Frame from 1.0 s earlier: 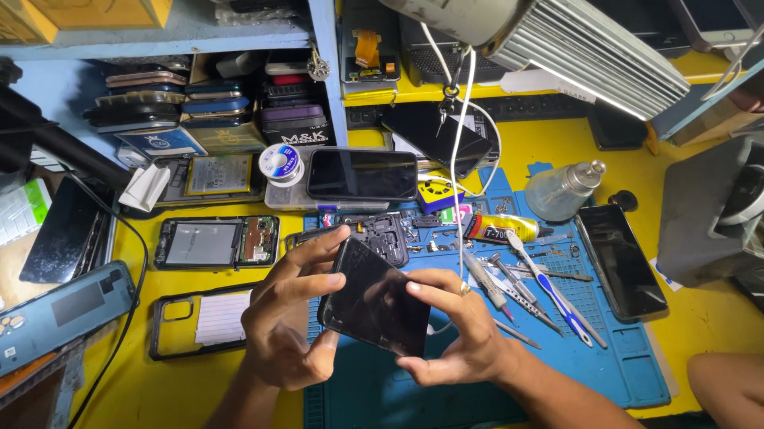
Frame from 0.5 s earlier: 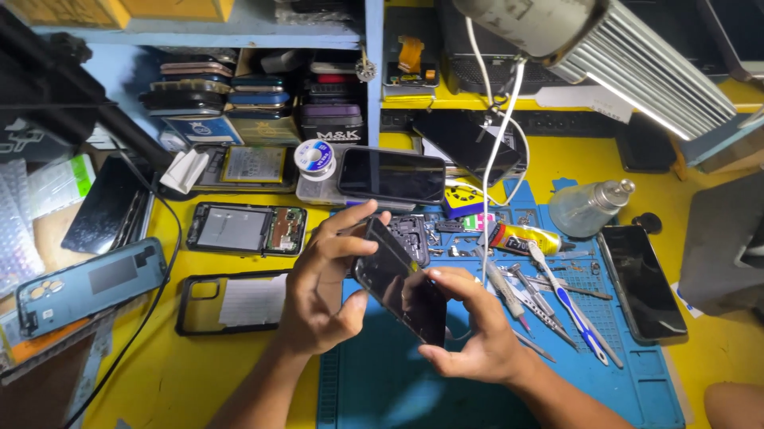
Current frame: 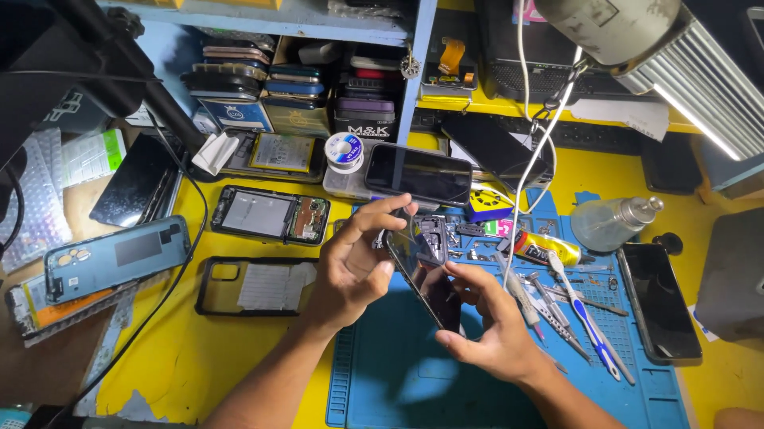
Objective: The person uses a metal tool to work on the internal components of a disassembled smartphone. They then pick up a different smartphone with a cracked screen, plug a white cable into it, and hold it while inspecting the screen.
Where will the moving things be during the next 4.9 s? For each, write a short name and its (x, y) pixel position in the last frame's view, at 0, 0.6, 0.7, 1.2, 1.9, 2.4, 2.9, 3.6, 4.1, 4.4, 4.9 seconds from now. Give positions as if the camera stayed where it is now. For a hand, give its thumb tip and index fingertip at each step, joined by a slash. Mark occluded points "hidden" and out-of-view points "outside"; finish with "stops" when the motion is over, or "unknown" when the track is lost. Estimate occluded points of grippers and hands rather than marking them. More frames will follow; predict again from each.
black smartphone with cracked screen: (424, 276) (403, 248) (399, 245) (409, 248) (413, 246) (415, 248) (413, 246) (411, 244) (403, 241) (395, 232) (390, 234)
white charging cable: (517, 209) (501, 204) (510, 201) (483, 203) (483, 206) (496, 210) (497, 207) (498, 212) (501, 212) (518, 217) (529, 220)
left hand: (392, 263)/(402, 231) (359, 245)/(359, 208) (355, 243)/(354, 206) (357, 246)/(352, 207) (359, 250)/(354, 209) (364, 256)/(359, 212) (364, 250)/(362, 208) (364, 248)/(363, 207) (357, 230)/(355, 193) (346, 219)/(346, 184) (344, 216)/(347, 184)
right hand: (439, 333)/(448, 267) (454, 313)/(460, 264) (454, 305)/(455, 278) (460, 300)/(458, 292) (463, 300)/(460, 292) (455, 305)/(450, 293) (453, 307)/(451, 295) (450, 310)/(454, 299) (452, 310)/(455, 293) (470, 293)/(470, 281) (484, 292)/(486, 285)

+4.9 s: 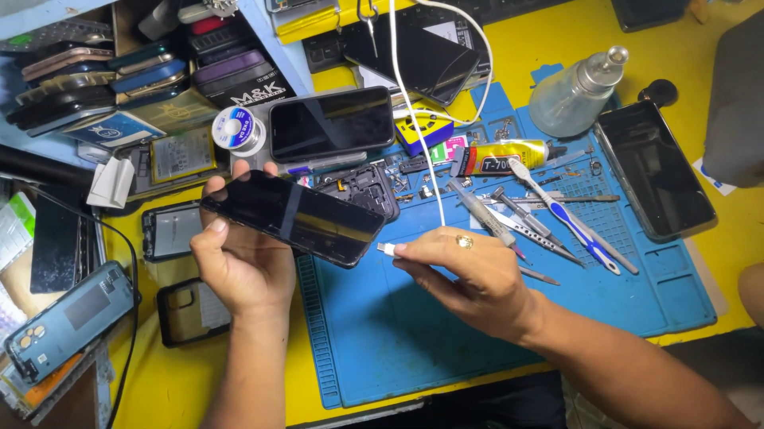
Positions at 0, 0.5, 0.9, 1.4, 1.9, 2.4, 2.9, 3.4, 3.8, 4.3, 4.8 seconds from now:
black smartphone with cracked screen: (294, 218) (291, 220) (279, 226) (272, 262) (299, 304) (310, 314) (312, 300) (308, 292) (314, 300) (317, 306) (322, 302)
white charging cable: (426, 153) (430, 150) (423, 153) (410, 157) (394, 152) (393, 167) (396, 170) (393, 165) (393, 155) (392, 166) (393, 162)
left hand: (224, 220)/(213, 183) (221, 230)/(201, 188) (214, 250)/(187, 202) (212, 288)/(196, 232) (160, 332)/(204, 275) (182, 346)/(235, 271) (187, 322)/(240, 251) (187, 309)/(232, 239) (198, 325)/(237, 248) (245, 299)/(236, 254) (257, 289)/(240, 251)
right hand: (400, 258)/(393, 252) (403, 255)/(393, 252) (397, 267)/(391, 258) (375, 313)/(389, 292) (371, 363)/(366, 302) (366, 383)/(359, 340) (366, 377)/(350, 337) (368, 368)/(354, 320) (381, 377)/(363, 327) (385, 385)/(363, 332) (385, 384)/(366, 334)

